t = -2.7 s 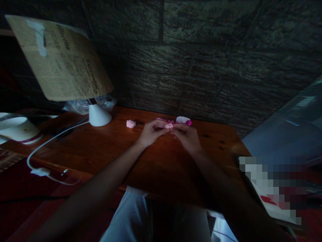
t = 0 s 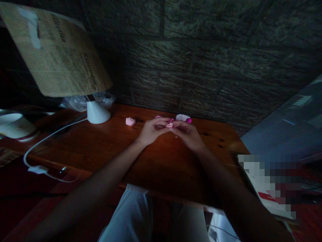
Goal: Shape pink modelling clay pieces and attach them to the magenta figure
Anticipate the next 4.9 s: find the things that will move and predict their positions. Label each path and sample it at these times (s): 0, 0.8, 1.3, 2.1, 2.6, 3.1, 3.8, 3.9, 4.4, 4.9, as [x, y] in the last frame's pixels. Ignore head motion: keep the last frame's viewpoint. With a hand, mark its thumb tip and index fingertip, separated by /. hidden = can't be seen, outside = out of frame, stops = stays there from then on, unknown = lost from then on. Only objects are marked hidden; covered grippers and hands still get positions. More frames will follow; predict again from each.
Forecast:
right hand: [169, 129]/[168, 127] [171, 127]/[169, 125] [172, 126]/[167, 124] [176, 124]/[175, 125] [173, 125]/[171, 126] [174, 124]/[172, 125] [174, 125]/[172, 124] [173, 126]/[172, 125] [171, 124]/[171, 125] [173, 123]/[172, 123]

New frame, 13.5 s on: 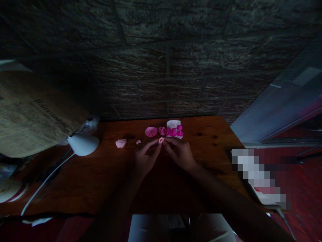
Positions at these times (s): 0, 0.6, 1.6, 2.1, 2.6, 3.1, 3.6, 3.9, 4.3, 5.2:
rolled light pink clay strip: [161, 141] [160, 140] [159, 142] [159, 143] [161, 149] [161, 153] stops
tiny light pink clay bit: [138, 142] [138, 142] [138, 142] [138, 142] [139, 142] [151, 140] [158, 142] [160, 144] [159, 142] [151, 139]
left hand: [160, 145]/[161, 141] [160, 144]/[160, 140] [161, 146]/[159, 141] [162, 149]/[160, 140] [145, 148]/[143, 139] [153, 147]/[152, 140] [160, 149]/[161, 143] [160, 150]/[163, 146] [157, 148]/[159, 145] [152, 147]/[152, 142]
right hand: [164, 144]/[158, 139] [162, 144]/[158, 139] [158, 147]/[155, 142] [158, 147]/[156, 144] [159, 151]/[159, 151] [157, 148]/[156, 145] [158, 149]/[157, 146] [160, 150]/[159, 148] [167, 141]/[165, 142] [162, 150]/[161, 144]

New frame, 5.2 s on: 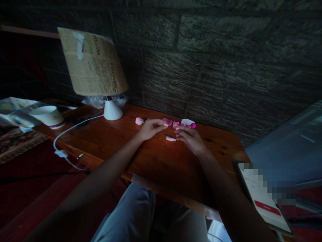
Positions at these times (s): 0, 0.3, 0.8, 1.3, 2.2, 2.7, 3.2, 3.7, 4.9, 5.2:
rolled light pink clay strip: [171, 139] [171, 139] [171, 139] [171, 139] [169, 130] [169, 129] [170, 129] [171, 129] [170, 131] [170, 132]
tiny light pink clay bit: [166, 125] [166, 127] [161, 131] hidden hidden hidden hidden hidden hidden hidden
left hand: [167, 127]/[167, 125] [168, 130]/[168, 128] [162, 132]/[163, 132] [169, 134]/[168, 131] [169, 133]/[171, 129] [171, 135]/[172, 131] [172, 134]/[173, 130] [171, 134]/[173, 129] [172, 137]/[172, 132] [172, 138]/[171, 132]

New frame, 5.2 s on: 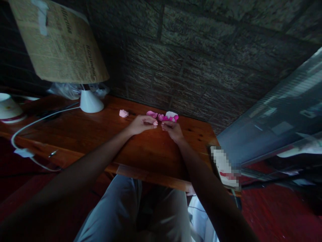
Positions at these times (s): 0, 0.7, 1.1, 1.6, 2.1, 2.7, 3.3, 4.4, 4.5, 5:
rolled light pink clay strip: [155, 124] [155, 125] [153, 125] [154, 126] [154, 126] [154, 129] stops
left hand: [157, 129]/[156, 124] [157, 131]/[156, 125] [156, 131]/[155, 125] [156, 131]/[155, 125] [155, 130]/[155, 124] [155, 134]/[154, 127] [156, 136]/[155, 128] [154, 132]/[152, 125] [155, 132]/[152, 126] [156, 134]/[153, 127]
right hand: [160, 125]/[161, 124] [159, 125]/[160, 125] [158, 126]/[160, 127] [158, 128]/[159, 128] [163, 122]/[161, 122] [161, 129]/[163, 128] [159, 129]/[162, 129] [164, 131]/[162, 130] stops

